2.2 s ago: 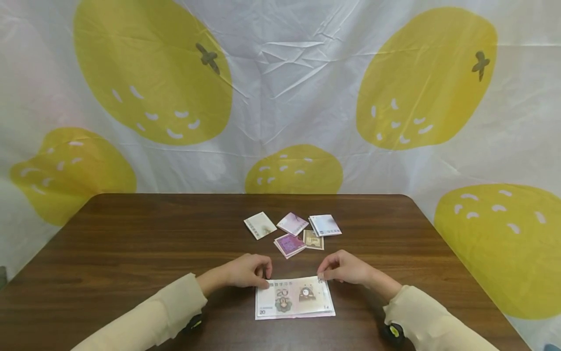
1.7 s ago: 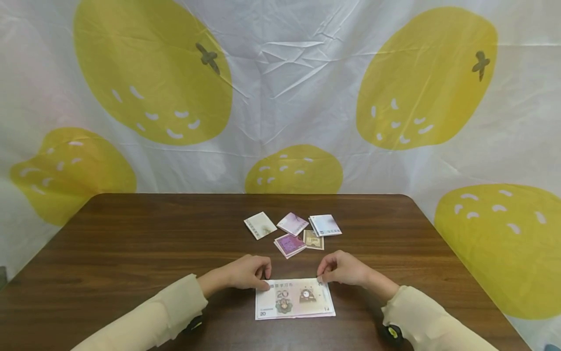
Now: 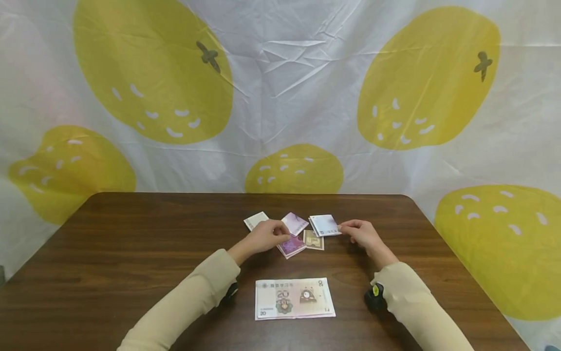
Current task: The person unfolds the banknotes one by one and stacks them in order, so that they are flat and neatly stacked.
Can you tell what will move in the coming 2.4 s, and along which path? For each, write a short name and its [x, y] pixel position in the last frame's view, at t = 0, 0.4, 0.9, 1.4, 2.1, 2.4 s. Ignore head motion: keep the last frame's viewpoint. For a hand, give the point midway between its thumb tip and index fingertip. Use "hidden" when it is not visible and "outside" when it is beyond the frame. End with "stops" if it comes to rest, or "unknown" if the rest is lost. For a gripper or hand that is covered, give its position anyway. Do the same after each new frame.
blue 10 banknote: [324, 225] [324, 225] [324, 225] [324, 231] [326, 238] [325, 237]
left hand: [292, 233] [302, 228] [312, 225] [319, 229] [315, 235] [314, 234]

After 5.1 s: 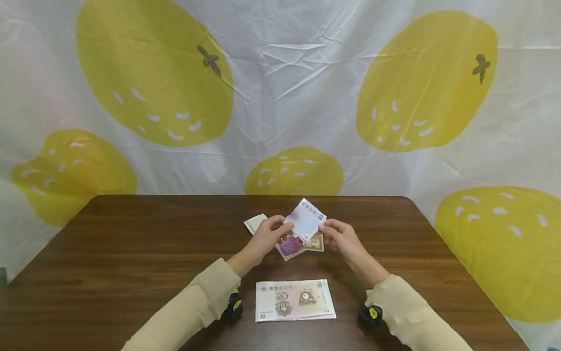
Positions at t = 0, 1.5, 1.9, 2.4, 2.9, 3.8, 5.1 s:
blue 10 banknote: [305, 219] [300, 251] [304, 255] [297, 257] [298, 271] [294, 292] [295, 300]
left hand: [294, 224] [292, 233] [290, 233] [282, 234] [277, 249] [273, 268] [273, 275]
right hand: [320, 225] [316, 243] [318, 243] [322, 244] [323, 250] [319, 269] [319, 278]

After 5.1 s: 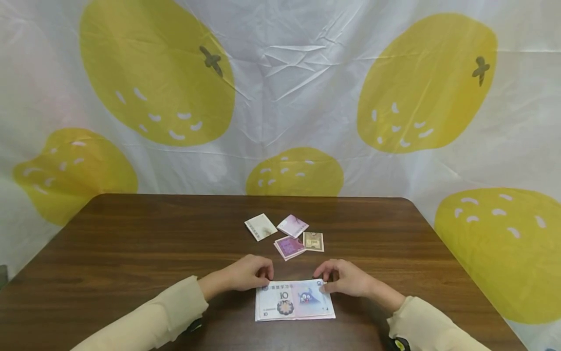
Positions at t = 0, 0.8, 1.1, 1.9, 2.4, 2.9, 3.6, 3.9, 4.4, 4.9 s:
left hand: [273, 275] [276, 243] [276, 236] [278, 221] [283, 220] [284, 225] [285, 225] [284, 225] [286, 220] [286, 219]
right hand: [319, 277] [321, 243] [319, 235] [315, 221] [311, 221] [306, 224] [307, 226] [306, 224] stops

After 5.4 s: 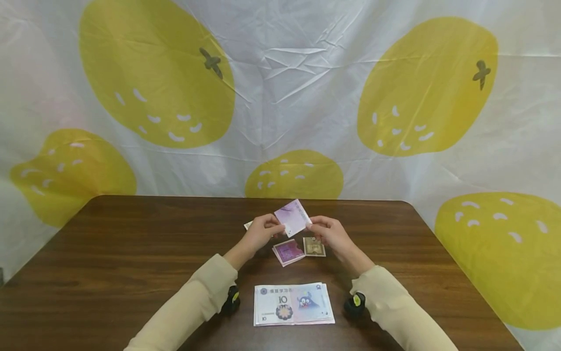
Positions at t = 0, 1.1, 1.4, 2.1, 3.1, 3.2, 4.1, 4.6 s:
light purple 5 banknote: [293, 217] [293, 237] [296, 242] [296, 252] [294, 252] [294, 253] [292, 292] [293, 300]
left hand: [286, 225] [289, 223] [292, 227] [287, 233] [280, 238] [280, 239] [274, 275] [274, 281]
right hand: [308, 222] [309, 233] [309, 235] [310, 238] [318, 239] [318, 240] [318, 270] [318, 277]

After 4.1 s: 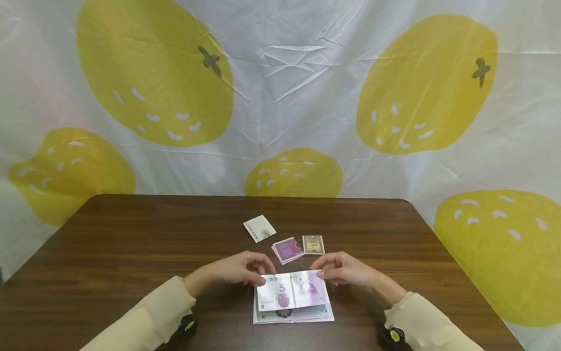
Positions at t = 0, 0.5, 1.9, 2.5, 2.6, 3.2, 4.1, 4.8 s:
light purple 5 banknote: [292, 291] [293, 298] [294, 303] stops
pale green 1 banknote: [259, 228] [259, 228] [260, 228] [262, 228] [262, 228] [264, 228] [272, 225] [281, 225]
left hand: [274, 273] [274, 280] [255, 231] [256, 231] [256, 231] [260, 233] [265, 229] [270, 228]
right hand: [317, 268] [317, 276] [299, 227] [286, 222] [284, 223] [282, 226] [287, 225] [295, 229]

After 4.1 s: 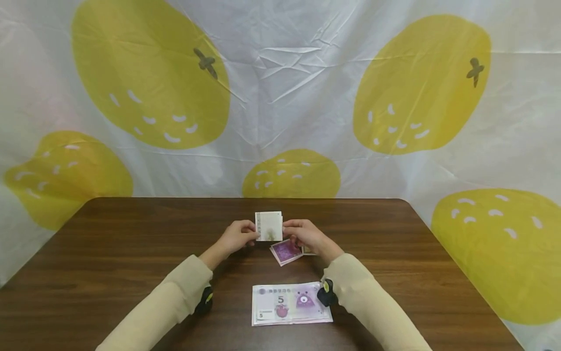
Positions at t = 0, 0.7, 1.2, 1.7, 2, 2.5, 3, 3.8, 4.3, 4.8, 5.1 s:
pale green 1 banknote: [269, 226] [278, 226] [283, 234] [288, 232] [290, 238] [291, 251] [293, 266] [292, 295] [292, 300] stops
left hand: [263, 231] [268, 229] [272, 227] [270, 230] [271, 230] [273, 236] [275, 247] [272, 278] [271, 282] [271, 281] [274, 268]
right hand: [285, 226] [293, 230] [303, 228] [307, 232] [309, 239] [310, 243] [314, 248] [311, 276] [312, 281] [313, 282] [312, 264]

